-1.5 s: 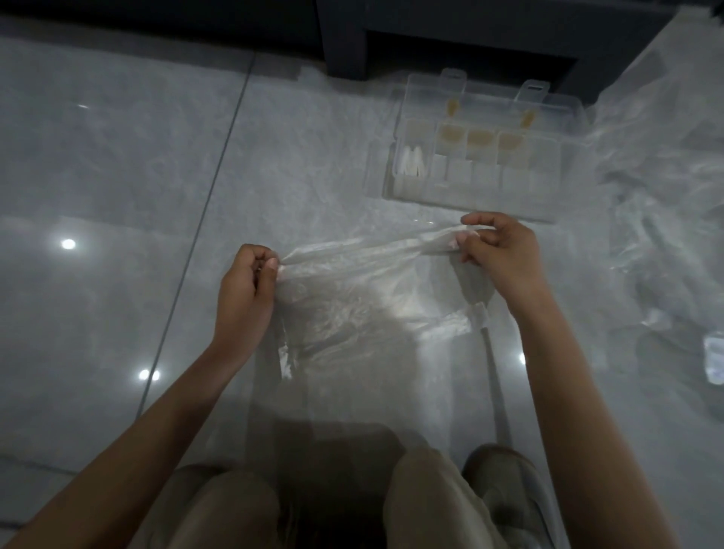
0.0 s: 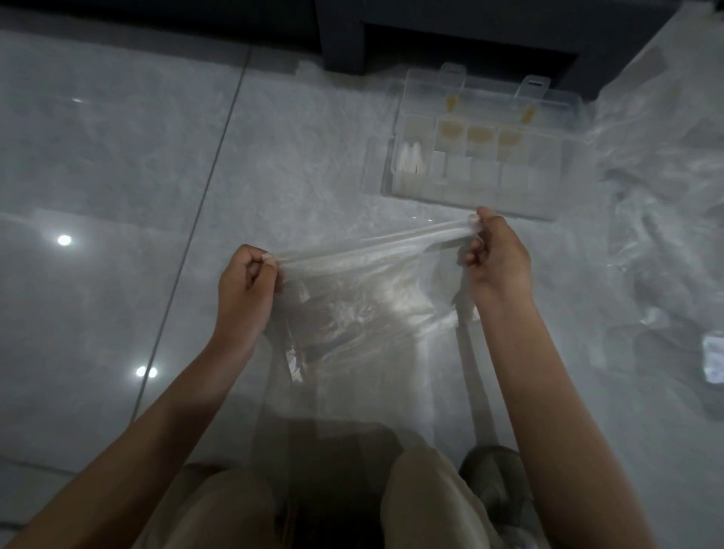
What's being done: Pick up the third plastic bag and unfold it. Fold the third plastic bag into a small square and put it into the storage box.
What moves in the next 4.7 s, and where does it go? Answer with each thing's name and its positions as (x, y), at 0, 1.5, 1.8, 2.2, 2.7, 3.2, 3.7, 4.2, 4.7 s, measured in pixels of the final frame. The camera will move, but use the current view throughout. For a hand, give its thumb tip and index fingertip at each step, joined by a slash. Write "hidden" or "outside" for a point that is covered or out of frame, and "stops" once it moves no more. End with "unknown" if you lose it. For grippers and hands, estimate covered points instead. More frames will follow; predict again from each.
clear plastic bag: (373, 292) (358, 296) (356, 295) (360, 292) (361, 290) (360, 287) (359, 284) (357, 282) (358, 288)
left hand: (267, 257)/(275, 269) (353, 354)/(351, 305) (338, 368)/(336, 322) (326, 339)/(329, 335) (333, 375)/(334, 318) (305, 308)/(294, 276) (313, 292)/(292, 279) (303, 295)/(289, 266) (298, 307)/(285, 261)
right hand: (475, 215)/(476, 216) (429, 316)/(429, 274) (486, 303)/(490, 264) (371, 354)/(371, 308) (397, 330)/(365, 318) (405, 312)/(406, 302) (409, 289)/(417, 268) (409, 263)/(419, 264) (407, 257)/(421, 259)

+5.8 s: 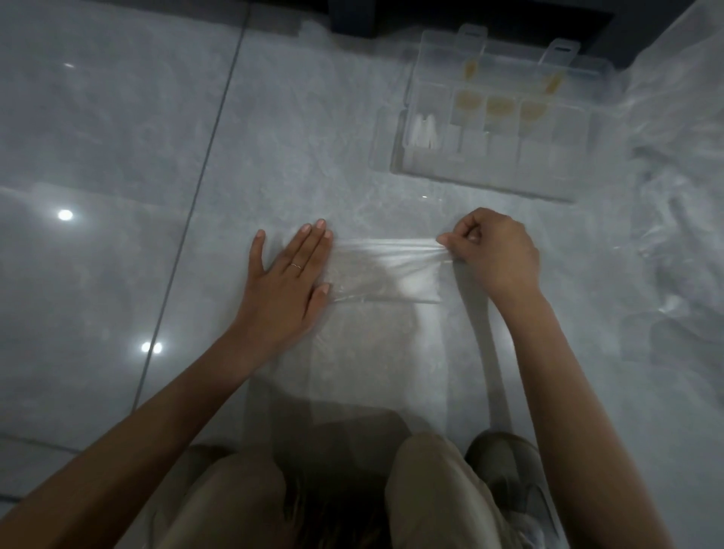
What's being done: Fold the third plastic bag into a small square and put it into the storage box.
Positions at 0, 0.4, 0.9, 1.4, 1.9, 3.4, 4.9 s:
left hand: (323, 278)/(320, 233) (328, 279)/(321, 231) (329, 279)/(321, 231) (330, 281)/(322, 233) (334, 289)/(322, 235) (319, 303)/(332, 293) (317, 287)/(333, 253)
right hand: (443, 234)/(459, 238) (456, 279)/(460, 273) (423, 289)/(435, 263) (422, 294)/(435, 266) (360, 259)/(368, 223) (390, 306)/(388, 286) (391, 306)/(392, 258)

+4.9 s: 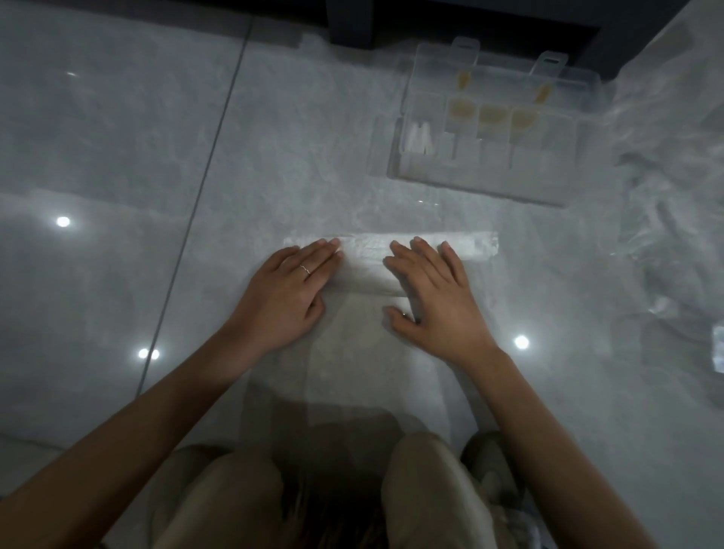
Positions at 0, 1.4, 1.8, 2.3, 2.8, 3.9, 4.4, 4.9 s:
left hand: (315, 288)/(331, 255) (321, 285)/(339, 267) (316, 277)/(336, 265) (323, 278)/(330, 267) (317, 275)/(328, 271) (306, 256)/(310, 244) (294, 252)/(300, 234) (322, 293)/(312, 248)
right hand: (388, 307)/(389, 260) (390, 276)/(378, 271) (389, 282)/(394, 271) (404, 278)/(390, 269) (390, 294)/(396, 261) (402, 245)/(409, 250) (400, 240)/(413, 245) (403, 240)/(413, 241)

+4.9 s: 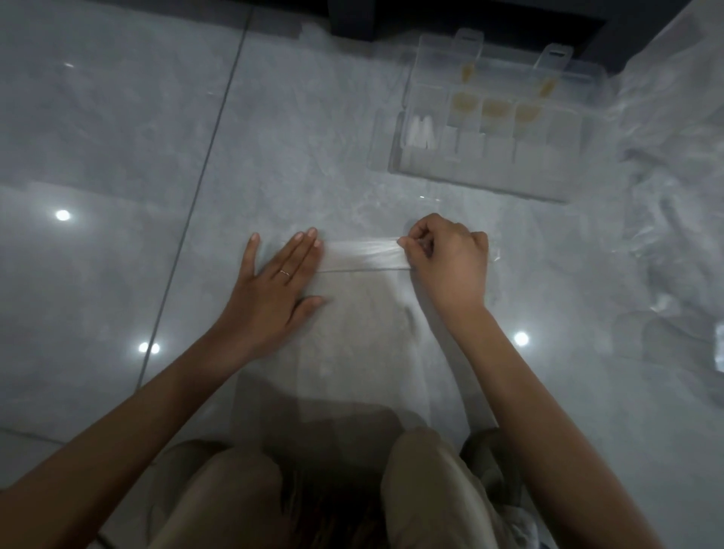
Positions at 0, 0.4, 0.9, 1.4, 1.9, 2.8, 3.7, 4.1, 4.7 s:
clear plastic bag: (373, 255) (384, 254) (382, 254) (381, 254) (351, 273) (346, 281) (323, 254) stops
left hand: (323, 289)/(312, 243) (317, 289)/(314, 242) (314, 289)/(301, 239) (319, 292)/(297, 234) (344, 314)/(337, 264) (342, 318)/(333, 267) (348, 275)/(339, 273) (341, 267)/(334, 274) (338, 265)/(331, 274)
right hand: (404, 237)/(414, 238) (292, 285)/(319, 238) (394, 273)/(412, 229) (432, 252)/(427, 232) (375, 284)/(391, 253) (394, 309)/(354, 293) (364, 291)/(371, 307) (364, 297)/(368, 297) (409, 328)/(377, 306)

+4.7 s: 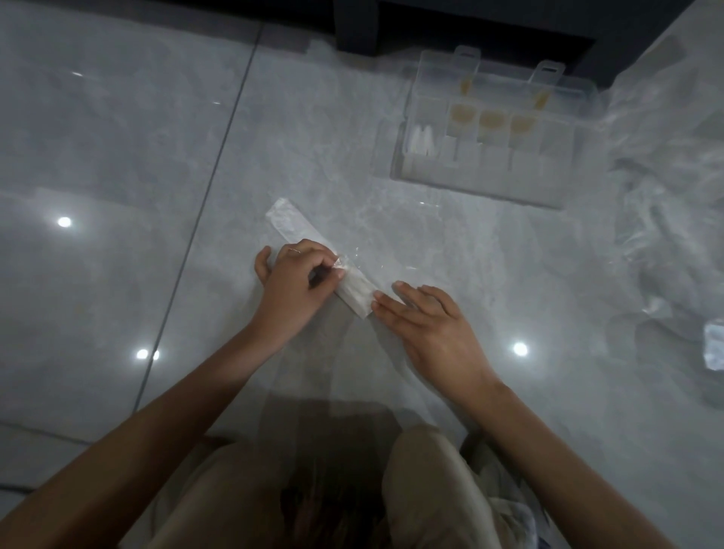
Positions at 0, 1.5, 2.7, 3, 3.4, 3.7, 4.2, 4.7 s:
clear plastic bag: (327, 256) (321, 253) (348, 263) (348, 260) stops
left hand: (342, 266)/(335, 274) (340, 309)/(345, 261) (345, 277)/(353, 289) (344, 272)/(352, 282) (351, 263)/(347, 278) (341, 267)/(330, 278) (347, 268)/(328, 278) (362, 276)/(336, 275)
right hand: (410, 326)/(379, 306) (387, 282)/(388, 293) (355, 240)/(354, 246) (347, 247)/(354, 245) (347, 235)/(348, 235) (355, 230)/(354, 237) (358, 226)/(357, 227) (342, 229)/(361, 224)

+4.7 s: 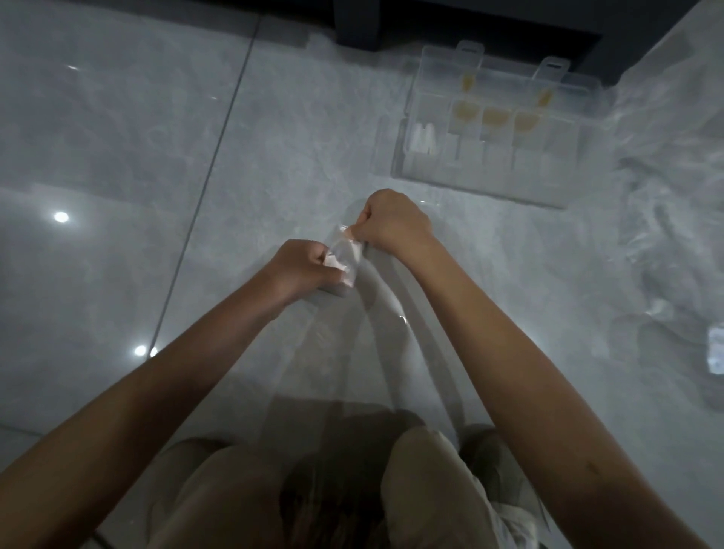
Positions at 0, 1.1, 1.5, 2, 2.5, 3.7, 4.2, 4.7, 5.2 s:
clear plastic bag: (343, 258) (340, 264) (343, 263) (347, 262) (339, 263) (344, 276) (343, 266) (364, 279) (365, 261)
left hand: (362, 277)/(335, 276) (348, 294)/(326, 283) (358, 292)/(332, 286) (355, 305)/(339, 266) (344, 351)/(336, 303) (331, 323)/(338, 322) (347, 266)/(339, 242) (341, 273)/(356, 265) (346, 232)/(372, 261)
right hand: (341, 228)/(360, 224) (344, 228)/(359, 225) (343, 228)/(358, 227) (343, 227)/(359, 229) (349, 222)/(365, 217) (346, 242)/(344, 237) (346, 248)/(351, 229) (379, 265)/(363, 264) (394, 252)/(371, 254)

